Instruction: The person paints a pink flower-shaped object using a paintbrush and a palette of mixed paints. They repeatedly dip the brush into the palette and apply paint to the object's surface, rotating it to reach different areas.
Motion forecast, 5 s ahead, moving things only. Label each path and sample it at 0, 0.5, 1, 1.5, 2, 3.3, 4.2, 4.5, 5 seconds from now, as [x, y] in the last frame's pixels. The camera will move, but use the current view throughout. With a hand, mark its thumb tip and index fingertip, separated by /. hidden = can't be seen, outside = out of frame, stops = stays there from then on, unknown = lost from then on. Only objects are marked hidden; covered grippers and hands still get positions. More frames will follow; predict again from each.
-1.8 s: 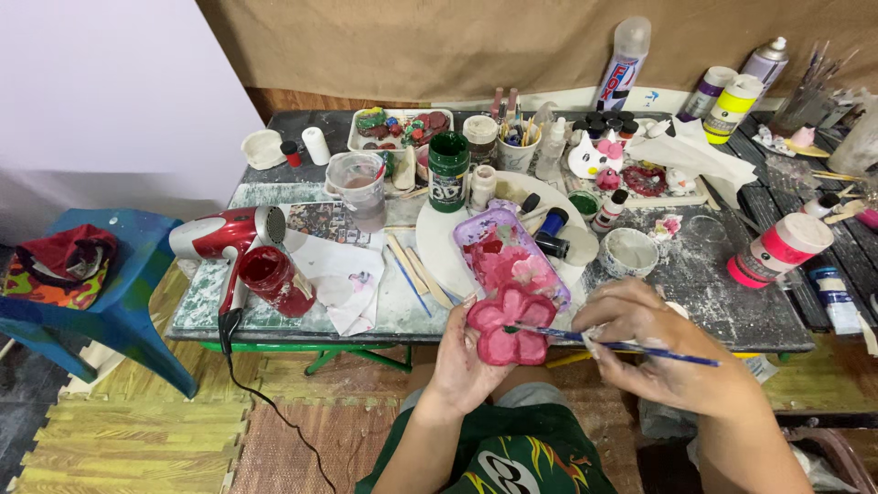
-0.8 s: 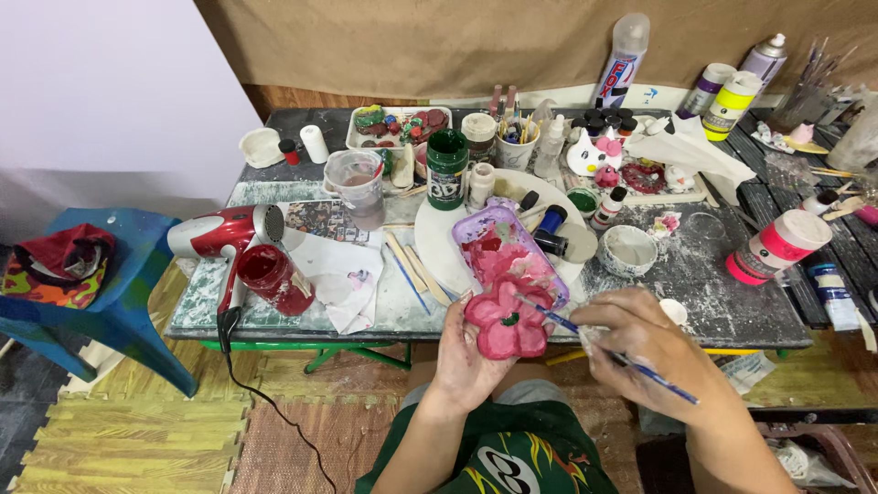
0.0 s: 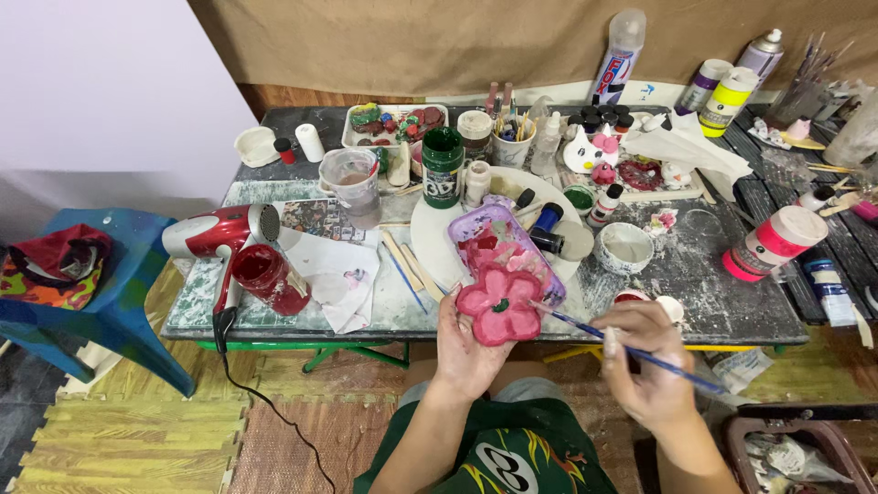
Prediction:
pink flower-shaped object: [501, 306] [496, 308] [495, 306] [477, 292] [479, 294] [497, 305] [502, 310] [495, 310] [491, 308]
blue-handled paintbrush: [626, 347] [599, 365] [590, 363] [708, 318] [655, 358] [615, 355] [584, 363] [645, 352] [603, 389]
left hand: [457, 290]/[495, 274] [452, 293]/[490, 275] [450, 293]/[489, 275] [437, 288]/[467, 265] [434, 285]/[470, 264] [454, 288]/[499, 273] [459, 294]/[499, 274] [453, 289]/[496, 275] [449, 289]/[498, 272]
right hand: [607, 345]/[625, 337] [578, 358]/[598, 352] [575, 367]/[594, 355] [720, 325]/[717, 336] [650, 348]/[649, 350] [609, 346]/[595, 338] [574, 345]/[584, 344] [635, 336]/[640, 342] [599, 386]/[609, 380]

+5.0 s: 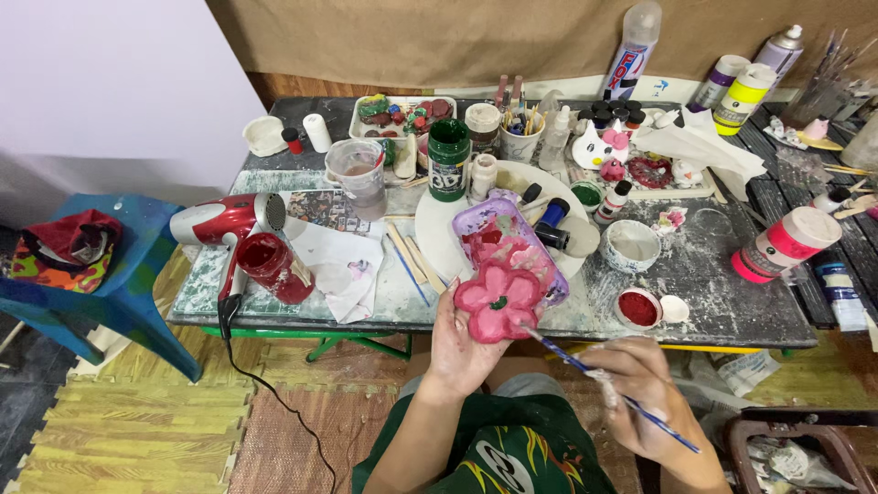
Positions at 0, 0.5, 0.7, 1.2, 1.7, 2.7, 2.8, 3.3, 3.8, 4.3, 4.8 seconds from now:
pink flower-shaped object: [498, 303] [498, 299] [499, 299] [497, 300] [502, 305] [494, 294] [478, 287] [424, 285] [407, 274] [363, 238] [360, 209]
blue-handled paintbrush: [609, 388] [607, 378] [610, 378] [615, 376] [635, 331] [699, 347] [697, 320] [620, 265] [462, 163] [347, 128] [340, 122]
left hand: [455, 283]/[506, 267] [454, 281]/[503, 267] [454, 280]/[501, 265] [453, 283]/[496, 266] [458, 284]/[501, 267] [450, 277]/[491, 258] [440, 277]/[477, 246] [385, 286]/[410, 250] [369, 279]/[392, 250] [327, 244]/[348, 218] [324, 205]/[341, 177]
right hand: [605, 385]/[616, 379] [603, 375]/[609, 367] [607, 374]/[613, 369] [615, 375]/[622, 355] [636, 323]/[641, 317] [680, 331]/[693, 333] [718, 321]/[721, 329] [652, 279]/[655, 282] [443, 165]/[446, 157] [350, 137]/[355, 127] [334, 109]/[345, 95]

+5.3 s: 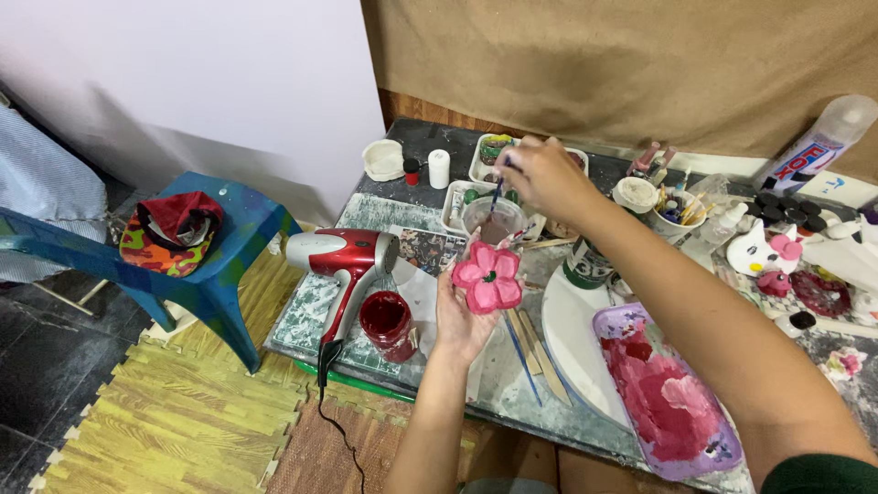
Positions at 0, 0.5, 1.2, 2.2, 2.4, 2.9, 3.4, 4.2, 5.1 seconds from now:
pink flower-shaped object: [487, 279] [487, 277] [487, 276] [487, 277] [489, 277] [484, 274] [517, 326] [546, 358] [540, 361]
blue-handled paintbrush: [497, 192] [496, 200] [501, 207] [503, 196] [521, 197] [581, 207] outside outside outside
left hand: [452, 265]/[486, 248] [452, 266]/[484, 245] [451, 266]/[486, 246] [451, 265]/[483, 249] [453, 265]/[484, 244] [445, 265]/[479, 250] [477, 310]/[510, 286] [511, 342]/[542, 320] [510, 348]/[535, 326]
right hand: [497, 177]/[503, 174] [487, 188]/[501, 178] [489, 199]/[499, 190] [494, 176]/[513, 176] [512, 170]/[524, 170] [613, 175]/[607, 187] outside outside outside

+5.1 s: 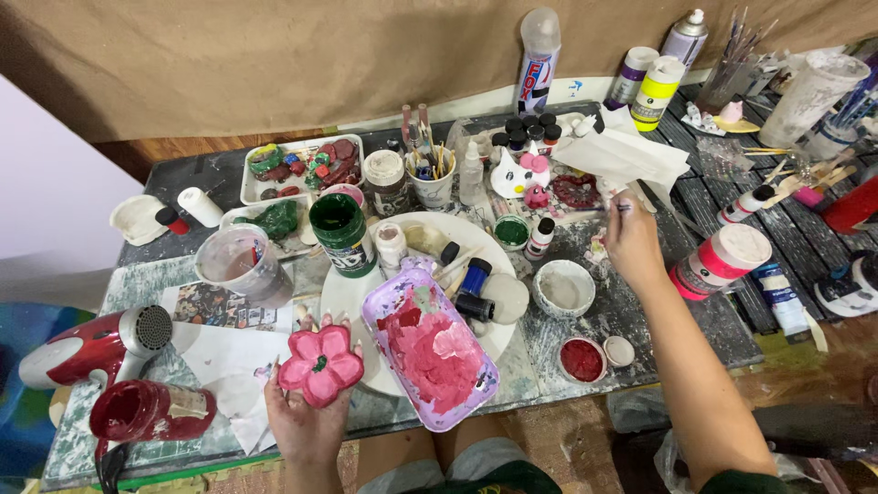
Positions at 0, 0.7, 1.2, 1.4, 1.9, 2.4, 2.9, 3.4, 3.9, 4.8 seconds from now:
pink flower-shaped object: [320, 364] [337, 372] [336, 371] [337, 372] [338, 371] [339, 372] [343, 374] [363, 364] [343, 349] [346, 340]
blue-handled paintbrush: [617, 209] [647, 276] [664, 268] [665, 266] [635, 257] [655, 249] [690, 278] [665, 278] [442, 225] [408, 194]
small crumpled pink-stained tissue: [598, 244] [607, 246] [608, 242] [604, 238] [604, 234] [602, 236] [615, 252] stops
left hand: [274, 369]/[307, 333] [293, 374]/[322, 329] [293, 373]/[322, 327] [294, 374]/[325, 327] [293, 372]/[325, 327] [292, 376]/[327, 330] [297, 376]/[330, 329] [314, 367]/[347, 327] [296, 355]/[329, 311] [304, 348]/[333, 306]
right hand: [608, 204]/[612, 206] [653, 276]/[656, 276] [673, 260]/[671, 271] [671, 253]/[666, 270] [627, 257]/[631, 260] [661, 240]/[662, 252] [705, 270]/[696, 268] [683, 277]/[667, 276] [440, 228]/[440, 222] [419, 178]/[422, 184]

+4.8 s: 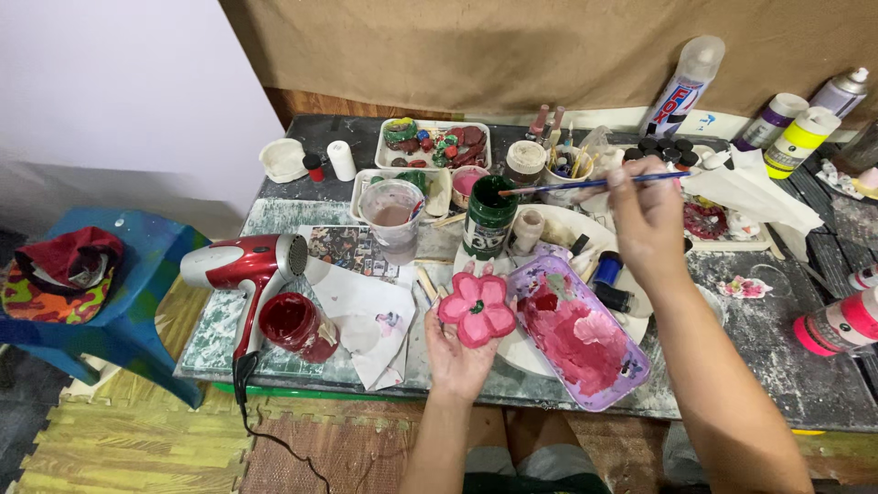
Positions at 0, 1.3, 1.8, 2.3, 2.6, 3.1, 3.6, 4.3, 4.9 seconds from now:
pink flower-shaped object: [476, 307] [475, 316] [509, 341] [548, 385] [560, 399] [563, 405] stops
blue-handled paintbrush: [594, 182] [568, 176] [727, 392] outside [719, 487] [716, 487] [724, 490] outside outside
left hand: [437, 305]/[470, 273] [434, 312]/[469, 280] [458, 333]/[504, 297] [496, 371]/[538, 333] [507, 375]/[557, 329] [517, 384]/[557, 331] stops
right hand: [614, 169]/[611, 176] [588, 161]/[585, 169] [718, 381]/[726, 394] [697, 483]/[732, 485] [705, 474]/[739, 480] [701, 471]/[735, 476] [708, 473]/[741, 479] stops

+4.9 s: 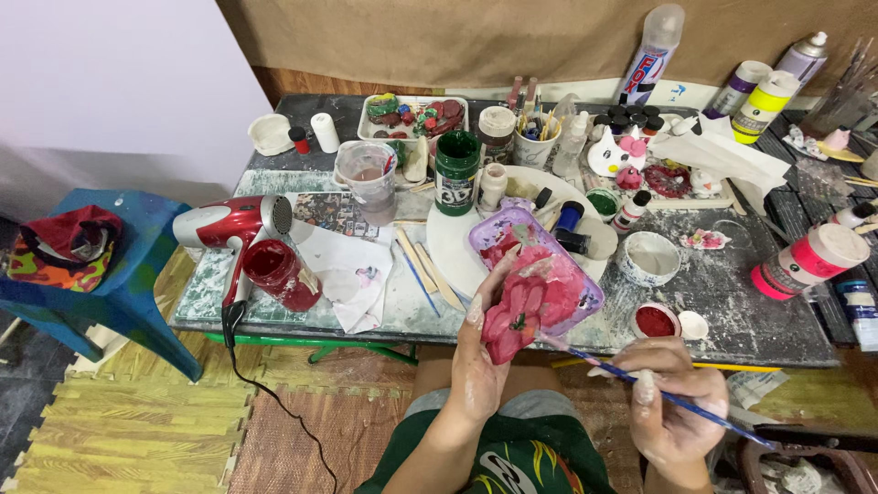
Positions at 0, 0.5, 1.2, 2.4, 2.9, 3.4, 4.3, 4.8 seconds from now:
left hand: [473, 299]/[511, 258] [472, 302]/[510, 260] [467, 304]/[513, 261] [479, 289]/[531, 268] [477, 291]/[531, 272] [477, 292]/[528, 274] stops
right hand: [638, 376]/[665, 374] [642, 373]/[669, 373] [643, 374]/[671, 375] [635, 390]/[673, 389] [638, 392]/[672, 388] [637, 387]/[672, 387] [634, 389]/[663, 386] [627, 391]/[662, 390]

